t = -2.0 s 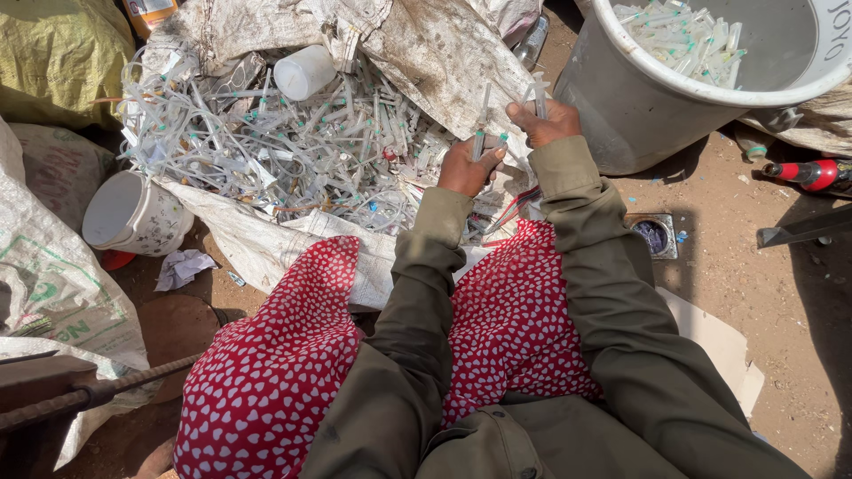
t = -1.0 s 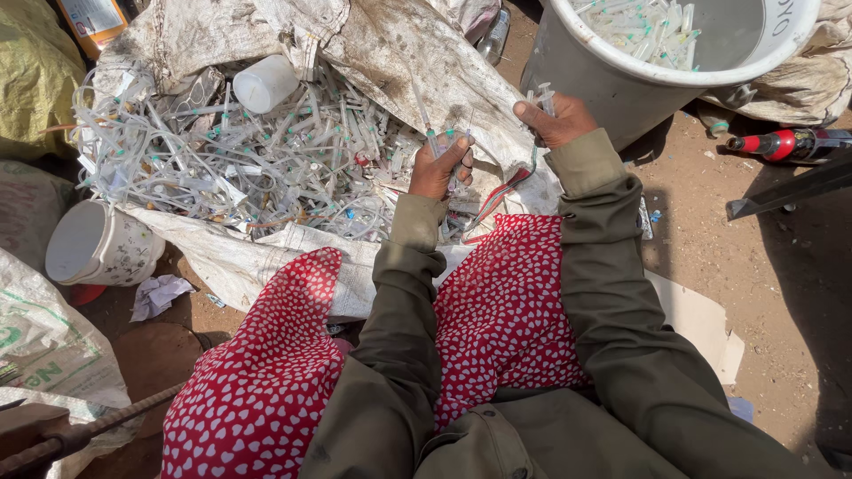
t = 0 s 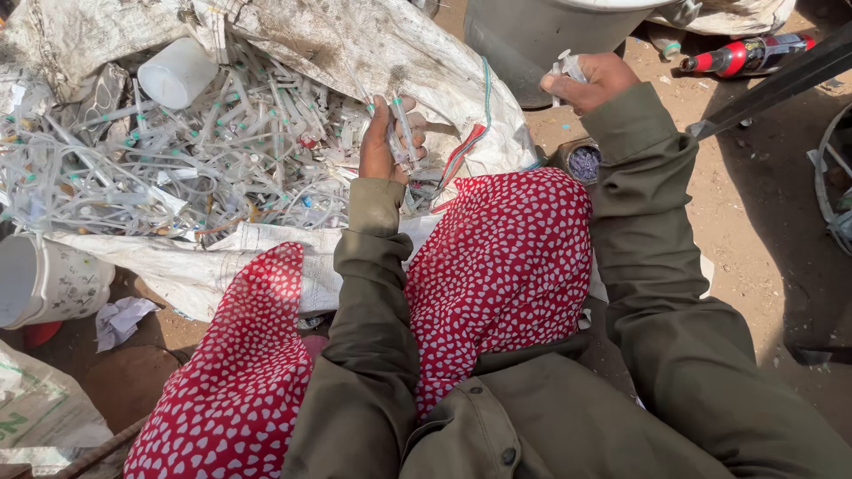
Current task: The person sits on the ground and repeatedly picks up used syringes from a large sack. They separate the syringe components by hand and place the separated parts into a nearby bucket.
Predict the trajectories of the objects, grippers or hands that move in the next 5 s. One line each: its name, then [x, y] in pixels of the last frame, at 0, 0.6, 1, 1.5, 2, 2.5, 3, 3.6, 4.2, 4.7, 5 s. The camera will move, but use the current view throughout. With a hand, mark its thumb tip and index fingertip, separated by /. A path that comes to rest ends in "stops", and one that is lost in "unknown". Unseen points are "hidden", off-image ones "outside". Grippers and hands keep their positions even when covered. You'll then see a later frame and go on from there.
bunch of clear syringes with green hubs: [399, 130] [379, 121] [379, 130] [384, 112] [397, 127] [414, 121] [389, 132] [384, 133] [397, 126] stops
clear syringe with plunger: [568, 68] [420, 92] [422, 79] [452, 62] [628, 135] [483, 96] [451, 54] [410, 118] [430, 80] [450, 63] [625, 1]
left hand: [373, 99]/[410, 103] [346, 98]/[383, 87] [367, 101]/[384, 100] [408, 111]/[410, 119] [412, 115]/[412, 120] [443, 124]/[448, 124] [351, 106]/[397, 93] [357, 107]/[389, 79] [393, 107]/[409, 100] [413, 115]/[424, 124] [416, 121]/[420, 128]
right hand: [550, 85]/[557, 94] [411, 123]/[410, 110] [393, 100]/[392, 101] [423, 70]/[430, 75] [607, 146]/[622, 143] [464, 121]/[463, 112] [434, 73]/[449, 66] [398, 140]/[413, 121] [400, 100]/[403, 100] [414, 74]/[418, 83] outside/[580, 5]

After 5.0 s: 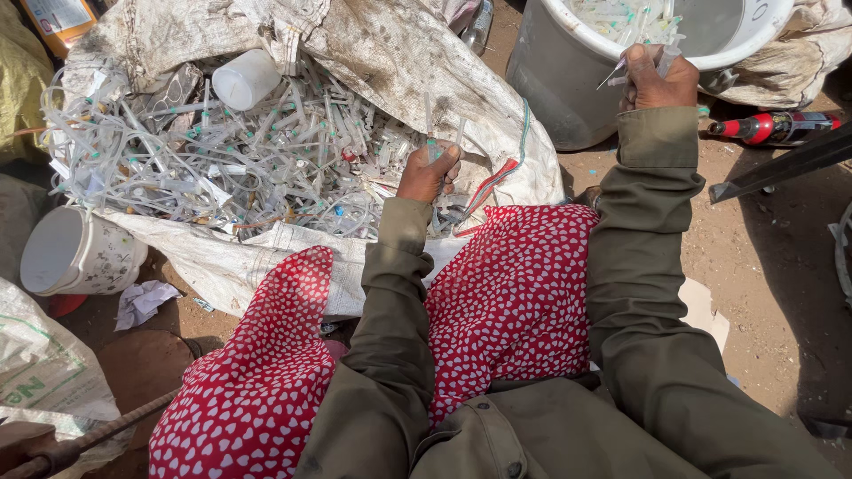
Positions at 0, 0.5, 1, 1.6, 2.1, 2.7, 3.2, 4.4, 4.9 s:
bunch of clear syringes with green hubs: [435, 146] [462, 157] [459, 157] [436, 151] outside hidden hidden hidden hidden
clear syringe with plunger: [666, 59] [671, 149] [500, 96] [547, 77] [532, 88] [515, 100] [569, 56] [666, 118] [510, 106]
left hand: [457, 145]/[458, 151] [488, 162]/[486, 169] [478, 161]/[475, 158] [451, 152]/[447, 156] outside [442, 131]/[457, 135] [469, 134]/[477, 149] [481, 145]/[492, 155] [475, 146]/[482, 151]
right hand: [630, 54]/[622, 58] [645, 154]/[656, 158] [473, 110]/[467, 108] [515, 85]/[521, 73] [497, 150]/[516, 136] [489, 102]/[491, 122] [542, 57]/[537, 70] [636, 127]/[644, 137] [492, 102]/[474, 118]

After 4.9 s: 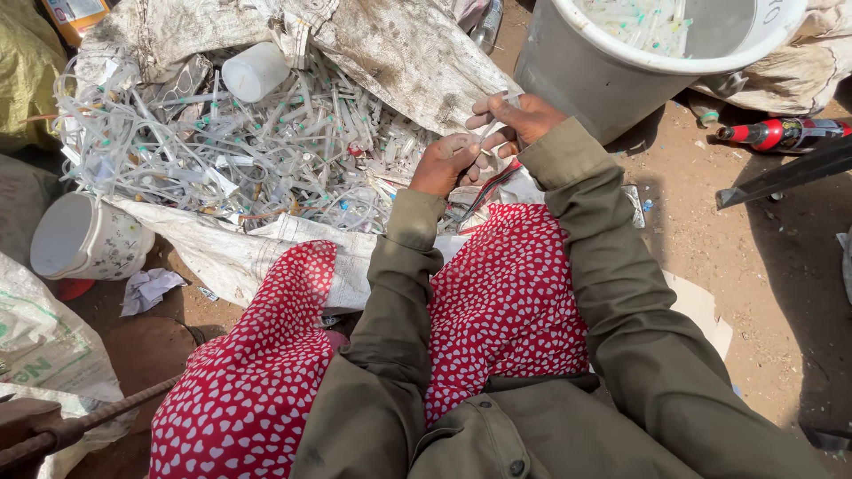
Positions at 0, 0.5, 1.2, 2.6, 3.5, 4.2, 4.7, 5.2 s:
clear syringe with plunger: [513, 102] [580, 77] [554, 114] [621, 205] [607, 146] [670, 151] hidden hidden
slim syringe with white plunger: hidden hidden hidden hidden hidden hidden [503, 109] [646, 167]
left hand: [478, 143]/[485, 148] [490, 148]/[495, 164] [508, 151]/[514, 169] [446, 137]/[457, 148] [532, 156]/[547, 168] [503, 143]/[516, 152] [472, 134]/[489, 136] [477, 140]/[479, 137]
right hand: [494, 98]/[476, 114] [545, 82]/[541, 98] [520, 122]/[516, 127] [628, 217]/[628, 202] [579, 162]/[575, 150] [642, 158]/[657, 154] [512, 70]/[471, 101] [646, 164]/[660, 152]

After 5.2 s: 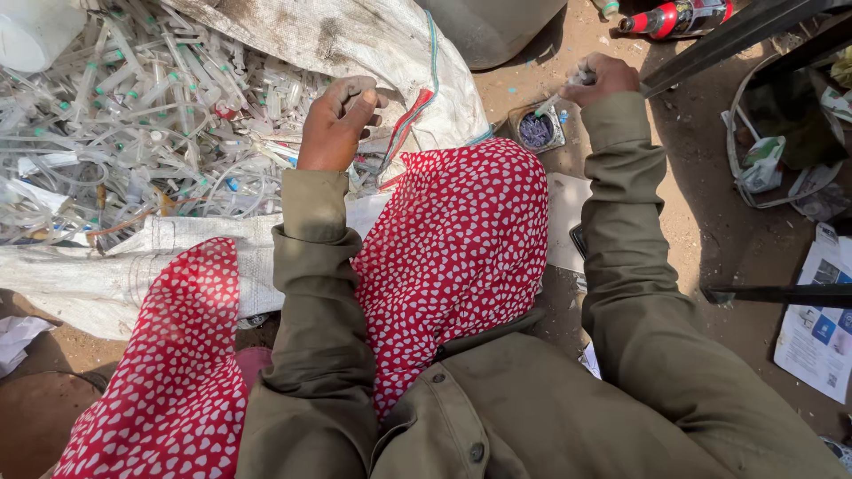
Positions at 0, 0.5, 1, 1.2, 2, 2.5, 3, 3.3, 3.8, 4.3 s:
slim syringe with white plunger: [562, 92] [582, 122] [571, 112] [581, 98] hidden hidden hidden hidden hidden hidden
clear syringe with green tip: hidden hidden hidden hidden hidden hidden [266, 111] [278, 124] [272, 120] [296, 81]
left hand: [373, 92]/[375, 86] [357, 96]/[362, 92] [347, 95]/[353, 90] [326, 88]/[335, 83] [146, 110]/[150, 96] [174, 80]/[185, 71] [216, 81]/[237, 55] [211, 81]/[229, 63] [221, 88]/[228, 78] [224, 94]/[237, 84]
right hand: [562, 89]/[574, 74] [580, 123]/[592, 115] [566, 119]/[579, 111] [575, 98]/[593, 89] [356, 129]/[352, 123] [310, 147]/[307, 142] [277, 133]/[263, 143] [302, 143]/[307, 103] [276, 142]/[284, 127] [291, 106]/[297, 95]

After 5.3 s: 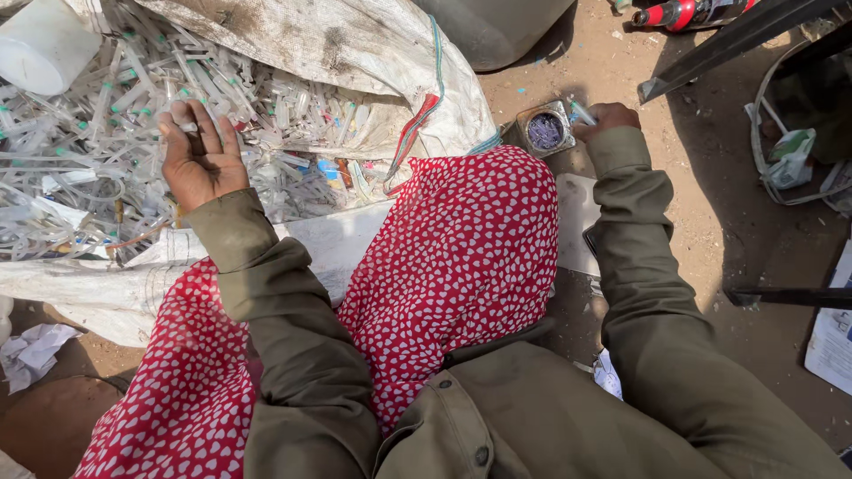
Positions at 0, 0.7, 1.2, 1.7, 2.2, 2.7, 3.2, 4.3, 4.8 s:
clear syringe with green tip: [580, 112] [324, 82] hidden hidden hidden hidden hidden hidden hidden
small handful of clear syringes with needles: hidden hidden hidden hidden hidden [254, 122] [292, 105] [270, 106] [293, 104]
left hand: [165, 134]/[163, 114] [299, 79]/[342, 78] [91, 132]/[118, 87] [6, 202]/[11, 163] [83, 156]/[93, 125] [218, 89]/[282, 80] [321, 104]/[326, 85] [287, 100]/[291, 90] [304, 83]/[319, 82]
right hand: [574, 130]/[583, 123] [318, 95]/[333, 75] [300, 67]/[301, 53] [314, 127]/[304, 128] [303, 102]/[286, 99] [270, 150]/[228, 147] [293, 88]/[284, 72] [316, 106]/[316, 105] [404, 113]/[402, 110]

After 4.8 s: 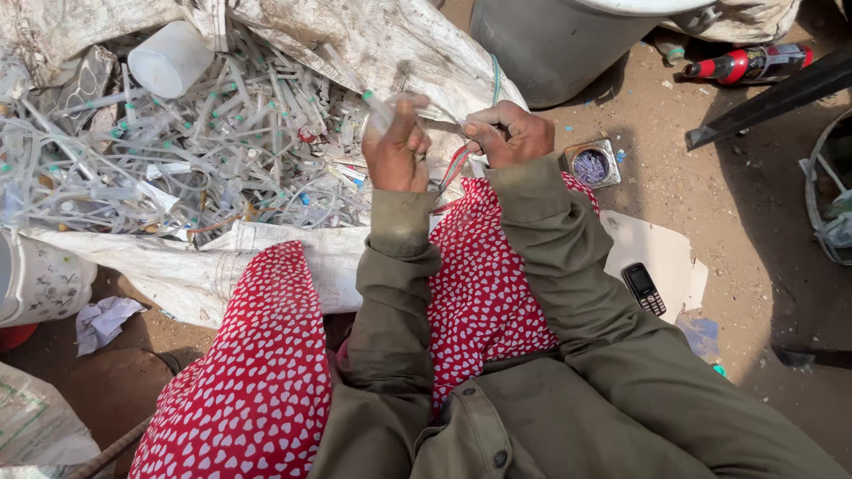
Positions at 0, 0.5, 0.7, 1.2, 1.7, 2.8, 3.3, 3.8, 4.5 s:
small handful of clear syringes with needles: [381, 113] [371, 125] [402, 120] [419, 123] [409, 123] [367, 132] [411, 130] [420, 132] [378, 155]
left hand: [394, 96]/[406, 97] [381, 106]/[390, 110] [422, 121]/[426, 121] [433, 139]/[418, 116] [428, 124]/[432, 130] [363, 109]/[377, 124] [430, 129]/[434, 138] [437, 135]/[441, 137] [363, 128]/[377, 125]
right hand: [477, 130]/[476, 128] [620, 135]/[625, 127] [575, 70]/[571, 66] [420, 130]/[439, 124] [442, 105]/[442, 107] [615, 154]/[616, 153] [549, 84]/[546, 82] [424, 89]/[413, 90] [480, 49]/[476, 56]

